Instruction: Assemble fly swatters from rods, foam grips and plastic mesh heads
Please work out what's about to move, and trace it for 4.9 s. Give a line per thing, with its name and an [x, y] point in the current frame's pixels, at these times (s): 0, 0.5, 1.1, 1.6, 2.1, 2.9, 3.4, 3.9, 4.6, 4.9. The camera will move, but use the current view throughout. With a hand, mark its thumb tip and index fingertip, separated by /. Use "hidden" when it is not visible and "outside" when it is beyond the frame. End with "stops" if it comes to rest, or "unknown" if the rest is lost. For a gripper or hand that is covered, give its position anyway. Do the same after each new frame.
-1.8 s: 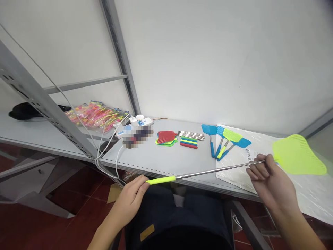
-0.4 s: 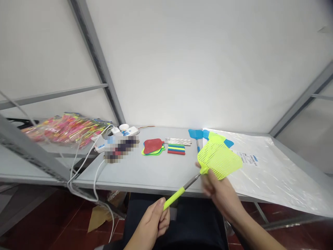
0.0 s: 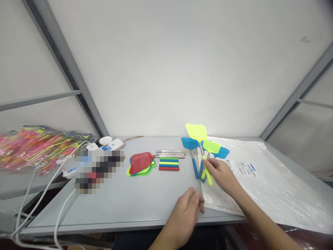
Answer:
red foam grip: [169, 169] [169, 169] [169, 169] [169, 169] [169, 169] [171, 188] [164, 184] [161, 183] [167, 186] [170, 187]
telescopic metal rod: hidden hidden hidden [165, 147] [162, 148] [192, 145] [176, 146] [155, 148] [161, 145] [167, 157]
left hand: [198, 190]/[202, 206] [145, 169]/[146, 176] [144, 172]/[144, 180] [141, 171]/[139, 180] [145, 176]/[149, 173] [161, 187]/[162, 185] [166, 179]/[170, 178] [161, 179]/[165, 181] [167, 182]/[172, 185] [170, 183]/[174, 185]
right hand: [203, 161]/[208, 173] [197, 157]/[201, 164] [198, 160]/[201, 167] [195, 163]/[201, 169] [166, 150]/[168, 152] [195, 158]/[195, 155] unknown

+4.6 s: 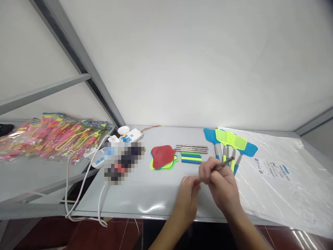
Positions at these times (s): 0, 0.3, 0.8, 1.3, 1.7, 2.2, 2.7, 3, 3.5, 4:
red foam grip: [194, 184] [198, 186] [198, 198] [163, 208] [136, 215] [149, 214] hidden hidden hidden hidden
telescopic metal rod: [217, 167] [219, 178] [215, 187] [152, 176] [124, 187] [140, 176] [199, 181] [204, 182] [207, 186] [209, 183]
red mesh swatter head: [163, 156] [163, 156] [163, 156] [163, 156] [162, 158] [175, 151] [222, 150] [225, 153] stops
left hand: [196, 183]/[201, 185] [202, 187]/[205, 188] [200, 205]/[201, 208] [163, 191]/[168, 196] [136, 186]/[142, 190] [149, 178]/[156, 184] [195, 188]/[197, 195] [198, 190]/[200, 199] [200, 193]/[202, 201] [201, 189]/[200, 197]
right hand: [206, 175]/[209, 178] [215, 170]/[211, 166] [209, 163]/[212, 184] [157, 166]/[153, 167] [167, 168]/[163, 159] [183, 157]/[180, 154] [227, 157]/[224, 145] [229, 159]/[227, 148] [232, 161]/[229, 150] [229, 159]/[222, 154]

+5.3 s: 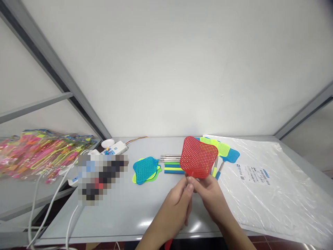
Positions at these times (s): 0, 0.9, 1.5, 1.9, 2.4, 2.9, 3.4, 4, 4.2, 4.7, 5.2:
red foam grip: [170, 240] hidden hidden hidden [119, 212] [139, 210] [149, 213] hidden hidden hidden hidden
telescopic metal rod: hidden [211, 172] [214, 169] [224, 167] [219, 168] [203, 174] [178, 195] [177, 194] [182, 184] [207, 151] [215, 158]
red mesh swatter head: [198, 158] [258, 124] [287, 125] [291, 122] [276, 130] [264, 138] [214, 172] [207, 168] [204, 152] [212, 136] [216, 144]
left hand: [193, 184]/[197, 194] [179, 206]/[171, 223] [151, 210]/[143, 225] [154, 213]/[148, 228] [131, 208]/[129, 219] [152, 205]/[154, 215] [160, 208]/[163, 221] [164, 203]/[170, 216] [174, 192]/[180, 204] [206, 157]/[207, 163] [211, 162]/[211, 167]
right hand: [191, 177]/[187, 174] [230, 151]/[222, 156] [240, 150]/[232, 153] [228, 156]/[225, 165] [232, 153]/[227, 162] [202, 168]/[187, 164] [181, 183]/[166, 185] [203, 171]/[201, 164] [201, 170]/[196, 164] [218, 177]/[215, 171] [219, 178]/[215, 170]

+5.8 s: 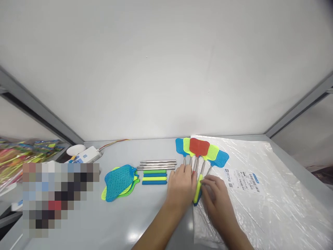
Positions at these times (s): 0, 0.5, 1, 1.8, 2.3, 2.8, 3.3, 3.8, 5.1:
telescopic metal rod: [158, 161] [158, 161] [159, 160] [191, 198] [200, 211] [211, 213] [182, 197] [157, 193] [157, 191]
blue foam grip: [155, 175] [155, 175] [155, 175] [155, 175] [155, 175] [158, 178] [154, 182] [149, 184] [150, 193]
blue mesh swatter head: [120, 181] [120, 181] [120, 181] [120, 181] [120, 181] [120, 181] [120, 181] [120, 186] [136, 231]
left hand: [193, 174]/[191, 177] [123, 206]/[127, 205] [121, 207]/[128, 197] [143, 175]/[142, 175] [148, 172]/[149, 173] [150, 175]/[149, 174] [145, 179]/[147, 179] [125, 196]/[123, 180] [132, 212]/[136, 209]
right hand: [205, 189]/[201, 182] [168, 171]/[168, 171] [155, 162]/[157, 162] [187, 198]/[182, 190] [197, 204]/[195, 198] [203, 206]/[200, 201] [184, 199]/[179, 195] [160, 194]/[156, 194] [146, 198]/[151, 196]

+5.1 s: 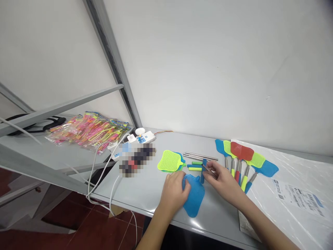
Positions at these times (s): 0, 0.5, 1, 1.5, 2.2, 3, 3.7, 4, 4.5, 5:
telescopic metal rod: [210, 171] [207, 178] [239, 162] [218, 172] [211, 177] [173, 175] [195, 189] [195, 189] [193, 188] [199, 178]
blue foam grip: [203, 171] [199, 174] [203, 186] [202, 192] [198, 193] [163, 189] [179, 203] [179, 203] hidden hidden
blue mesh swatter head: [192, 194] [189, 189] [189, 189] [189, 189] [189, 189] [193, 202] [220, 165] [222, 165] [216, 162] [223, 156]
left hand: [186, 180]/[188, 180] [199, 183]/[203, 178] [203, 190]/[206, 196] [206, 194]/[206, 202] [201, 193]/[206, 195] [169, 184]/[171, 193] [189, 198]/[186, 211] [190, 198]/[186, 211] [189, 194]/[191, 207] [192, 188]/[189, 197]
right hand: [204, 171]/[206, 172] [200, 179]/[202, 181] [239, 145]/[234, 161] [213, 159]/[207, 166] [213, 155]/[208, 176] [188, 204]/[192, 178] [228, 167]/[227, 162] [227, 167]/[229, 160] [219, 163]/[218, 161] [223, 157]/[224, 161]

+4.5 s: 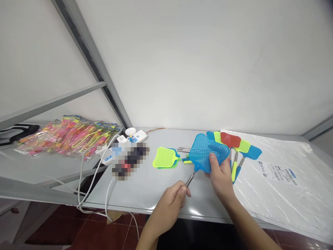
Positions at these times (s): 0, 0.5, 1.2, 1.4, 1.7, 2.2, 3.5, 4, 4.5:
telescopic metal rod: [189, 180] [194, 170] [200, 176] [206, 173] [210, 172] [220, 165] [243, 158] [253, 159] [258, 154]
blue foam grip: hidden hidden hidden hidden hidden hidden [172, 195] [150, 197] [158, 194]
blue mesh swatter head: [209, 153] [214, 146] [219, 154] [227, 148] [234, 146] [258, 135] [321, 117] outside outside
left hand: [186, 186]/[189, 198] [188, 181]/[187, 189] [201, 178]/[201, 188] [204, 179]/[201, 191] [206, 181]/[205, 193] [204, 183]/[201, 195] [193, 185]/[186, 194] [175, 190]/[166, 200] [180, 187]/[175, 196]
right hand: [212, 153]/[211, 151] [215, 147]/[216, 151] [205, 165]/[212, 173] [215, 157]/[223, 168] [216, 162]/[217, 170] [225, 158]/[219, 162] [229, 158]/[222, 162] [257, 149]/[249, 157] [235, 159]/[225, 163]

